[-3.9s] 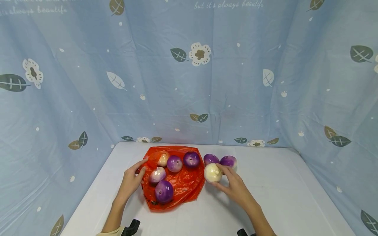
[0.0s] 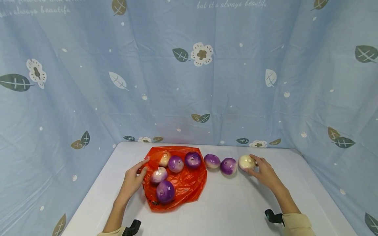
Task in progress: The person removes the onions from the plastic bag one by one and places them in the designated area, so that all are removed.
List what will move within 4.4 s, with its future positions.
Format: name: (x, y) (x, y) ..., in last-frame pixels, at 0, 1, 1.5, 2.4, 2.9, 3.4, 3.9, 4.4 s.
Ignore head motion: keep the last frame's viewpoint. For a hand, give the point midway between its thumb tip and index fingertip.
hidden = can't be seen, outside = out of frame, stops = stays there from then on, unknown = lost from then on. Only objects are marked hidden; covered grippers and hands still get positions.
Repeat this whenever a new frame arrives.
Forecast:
right hand: (249, 164) (247, 163) (247, 164) (245, 162) (240, 161) (232, 162) (219, 167) (210, 172)

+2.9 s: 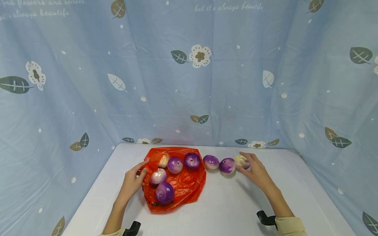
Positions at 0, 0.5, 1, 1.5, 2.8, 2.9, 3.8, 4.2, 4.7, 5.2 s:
right hand: (239, 161) (231, 163) (218, 167) (209, 173) (179, 182) (177, 184) (166, 193) (163, 194) stops

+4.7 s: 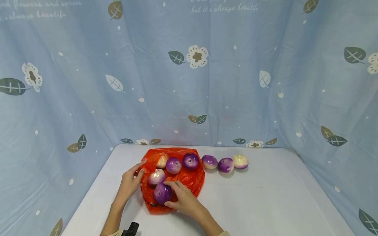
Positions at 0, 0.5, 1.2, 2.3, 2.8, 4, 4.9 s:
large purple onion: (162, 193) (163, 193) (164, 193) (174, 186) (184, 181) (212, 169) (225, 164)
right hand: (161, 196) (162, 196) (163, 196) (174, 189) (185, 183) (213, 173) (227, 168)

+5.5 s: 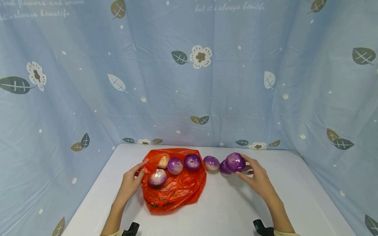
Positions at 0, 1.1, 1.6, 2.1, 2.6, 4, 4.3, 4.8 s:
large purple onion: (236, 163) (253, 162) (259, 164) (260, 166) stops
right hand: (239, 166) (258, 165) (264, 167) stops

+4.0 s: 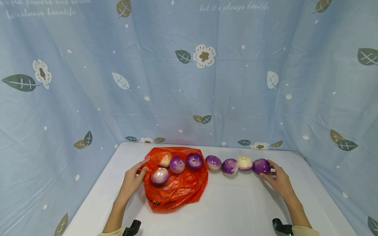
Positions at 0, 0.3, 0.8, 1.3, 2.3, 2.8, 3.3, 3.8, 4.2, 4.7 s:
right hand: (265, 169) (265, 169) (268, 169) (269, 167) (258, 164) (247, 163) (234, 166) (222, 169) (214, 171) (208, 171)

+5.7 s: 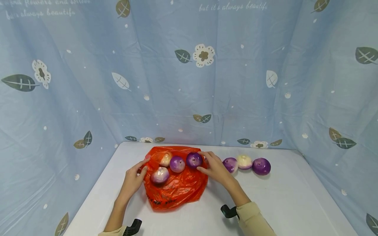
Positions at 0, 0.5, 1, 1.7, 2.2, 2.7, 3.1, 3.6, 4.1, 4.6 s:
right hand: (196, 162) (194, 160) (192, 159) (190, 161) (190, 163) (189, 163) (189, 163) (189, 164) (191, 164) (195, 166)

